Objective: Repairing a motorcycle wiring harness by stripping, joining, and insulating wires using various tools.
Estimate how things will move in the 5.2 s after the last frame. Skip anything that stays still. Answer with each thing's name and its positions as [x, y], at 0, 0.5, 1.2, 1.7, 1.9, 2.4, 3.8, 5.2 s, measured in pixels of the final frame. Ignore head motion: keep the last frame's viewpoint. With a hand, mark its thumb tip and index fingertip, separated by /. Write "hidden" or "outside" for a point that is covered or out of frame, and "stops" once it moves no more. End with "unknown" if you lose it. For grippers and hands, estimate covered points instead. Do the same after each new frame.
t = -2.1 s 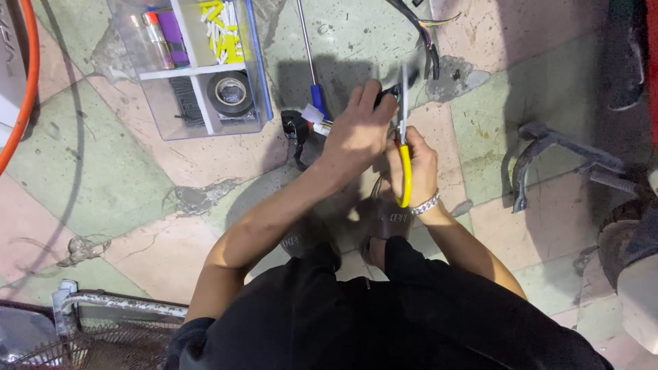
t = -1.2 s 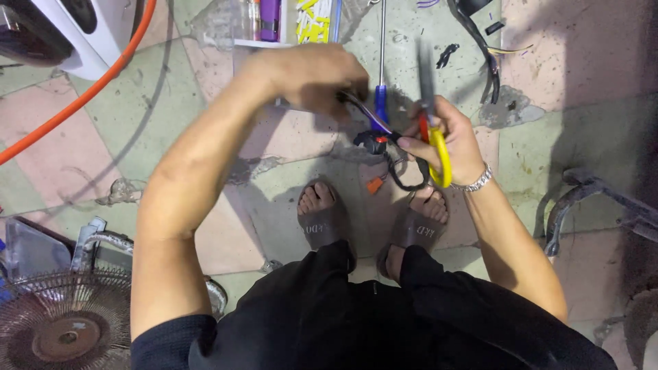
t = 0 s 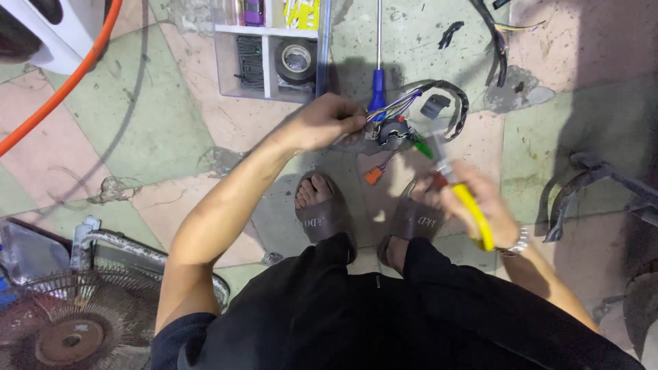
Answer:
scissors with yellow and orange handles: [455, 185] [399, 146] [393, 142] [457, 163] [482, 155] [479, 130] stops
black handlebar switch with red button and wire harness: [393, 131] [396, 130] [389, 128] [389, 131] [389, 131] [389, 131] [385, 126] [406, 160]
orange connector with short wires: [373, 176] [373, 176] [373, 176] [373, 176] [373, 176] [368, 160] [340, 144] [340, 144]
right hand: [442, 183]/[440, 171] [394, 150]/[390, 156] [385, 148]/[385, 152] [443, 160]/[461, 147] [469, 172]/[489, 150] [444, 128]/[444, 107] [395, 143]/[404, 109] [406, 157]/[410, 136]

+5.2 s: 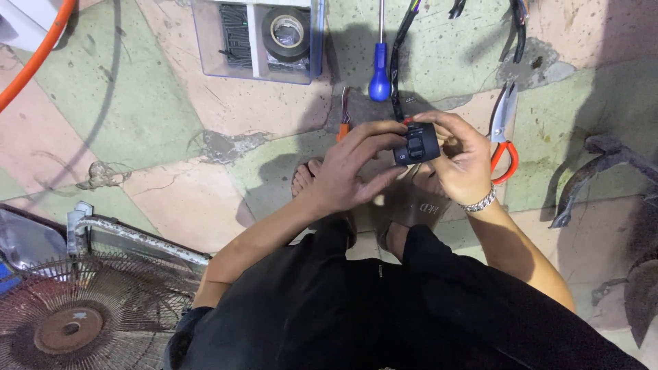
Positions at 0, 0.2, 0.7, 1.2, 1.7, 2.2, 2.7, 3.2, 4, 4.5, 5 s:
black handlebar switch with red button and wire harness: [416, 144] [416, 137] [391, 96] [393, 90] [418, 151] [404, 168] [404, 183] [376, 143] [373, 136] [371, 147] [373, 148]
dark grey switch housing with white insert and cable: hidden hidden hidden hidden [481, 133] [462, 150] [459, 158] [456, 114] [445, 128] [454, 127] [449, 132]
left hand: [407, 169]/[406, 135] [407, 160]/[404, 124] [386, 112]/[382, 79] [384, 100]/[378, 67] [428, 175]/[437, 130] [437, 194]/[424, 146] [436, 204]/[433, 161] [412, 156]/[399, 117] [413, 144]/[397, 113] [415, 152]/[399, 119] [414, 155]/[397, 121]

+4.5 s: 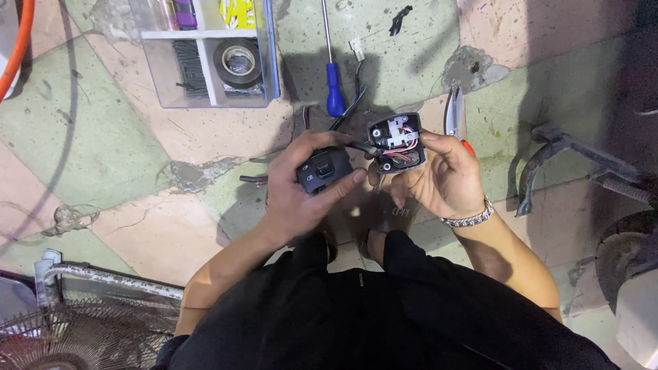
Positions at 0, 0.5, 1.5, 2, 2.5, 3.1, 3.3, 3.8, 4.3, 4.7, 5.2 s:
black handlebar switch with red button and wire harness: [323, 170] [324, 171] [323, 176] [323, 177] [322, 177] [307, 167] [267, 107] [310, 109] [326, 126] [346, 137] [383, 121]
dark grey switch housing with white insert and cable: [397, 143] [396, 147] [398, 156] [397, 159] [396, 161] [415, 138] [473, 54] [448, 52] [448, 45] stops
left hand: [366, 169]/[347, 141] [365, 173]/[345, 143] [363, 179]/[344, 149] [366, 180]/[346, 151] [366, 182]/[344, 151] [352, 171]/[329, 139] [296, 107]/[280, 92] [336, 112]/[315, 101] [347, 132]/[333, 114] [339, 137]/[347, 114] [316, 123]/[310, 99]
right hand: [435, 132]/[387, 140] [442, 136]/[389, 150] [435, 146]/[389, 150] [431, 152]/[383, 152] [431, 154]/[382, 151] [455, 130]/[416, 124] [500, 62]/[470, 41] [458, 64]/[460, 53] [391, 122]/[395, 91] [363, 166]/[365, 112] [392, 154]/[394, 96]

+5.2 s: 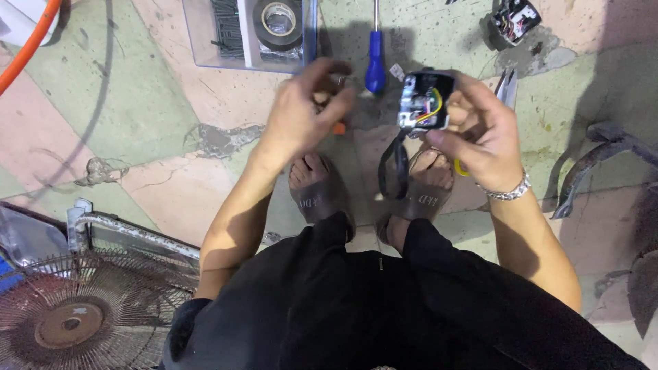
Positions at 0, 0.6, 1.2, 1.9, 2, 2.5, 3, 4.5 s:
black handlebar switch with red button and wire harness: [426, 101] [439, 95] [471, 92] [462, 101] [458, 105] [452, 117] [448, 120] [407, 150]
left hand: [353, 97]/[349, 71] [351, 108]/[344, 102] [382, 116]/[373, 129] [419, 114]/[417, 81] [420, 116]/[413, 82] [415, 119]/[413, 101] [414, 118]/[412, 105] [414, 143]/[405, 133]
right hand: [431, 138]/[443, 73] [445, 131]/[458, 71] [474, 130]/[482, 73] [457, 145]/[481, 77] [457, 146]/[483, 78] [459, 157]/[479, 91] [457, 160]/[475, 91] [431, 118]/[425, 113]

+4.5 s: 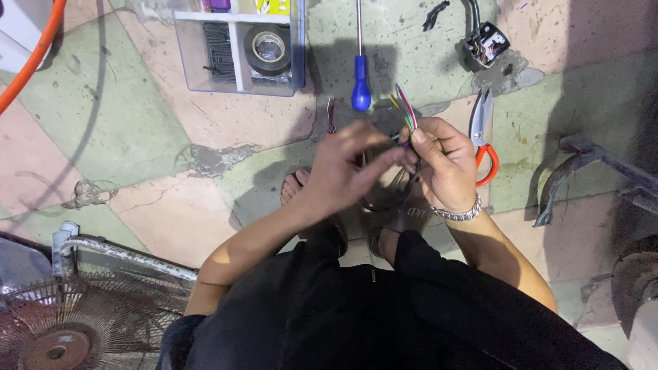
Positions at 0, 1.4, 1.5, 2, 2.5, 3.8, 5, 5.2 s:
black handlebar switch with red button and wire harness: [396, 164] [395, 150] [399, 152] [415, 149] [398, 152] [370, 155] [365, 151] [362, 154]
dark grey switch housing with white insert and cable: [487, 44] [487, 44] [487, 44] [487, 44] [487, 44] [547, 37] [520, 14] [501, 29]
left hand: [402, 159]/[393, 149] [392, 141]/[398, 129] [390, 145]/[404, 128] [411, 123]/[410, 117] [459, 80]/[450, 56] [522, 92]/outside [498, 58]/outside [477, 60]/outside
right hand: [418, 133]/[412, 129] [394, 146]/[410, 139] [397, 146]/[405, 131] [418, 137]/[426, 126] [439, 134]/[439, 129] [442, 149]/[440, 140] [451, 151]/[456, 153] [454, 151]/[462, 152]

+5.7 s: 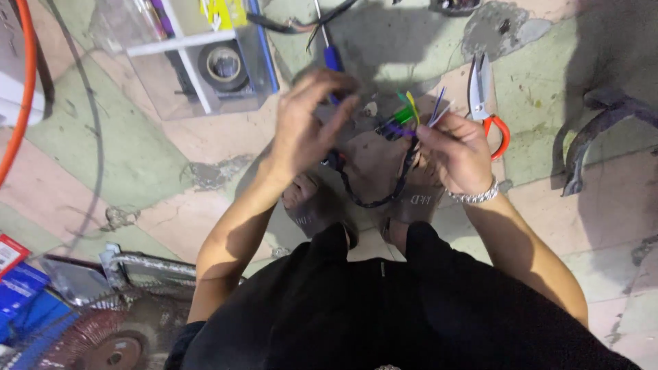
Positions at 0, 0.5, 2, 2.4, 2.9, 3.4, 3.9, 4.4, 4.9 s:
scissors with yellow and orange handles: [481, 113] [481, 113] [481, 113] [481, 113] [481, 113] [481, 113] [481, 113] [481, 113] [489, 101]
black handlebar switch with red button and wire harness: [333, 159] [355, 138] [369, 177] [371, 166] [348, 178] [326, 173] [343, 172] [333, 186] [331, 169]
orange connector with short wires: [326, 129] [327, 130] [295, 149] [295, 149] [295, 149] [317, 145] [325, 139] [328, 141] [336, 128]
left hand: [357, 97]/[355, 83] [325, 139]/[315, 130] [371, 137]/[367, 140] [371, 141]/[366, 134] [340, 164]/[341, 156] [309, 160]/[307, 152] [344, 146]/[327, 140] [339, 144]/[328, 143] [316, 149]/[312, 130]
right hand: [427, 131]/[440, 138] [486, 83]/[486, 86] [404, 142]/[401, 133] [404, 130]/[406, 127] [358, 155]/[354, 137] [338, 130]/[346, 123] [345, 121]/[350, 116] [359, 117]/[363, 114] [461, 98]/[468, 87]

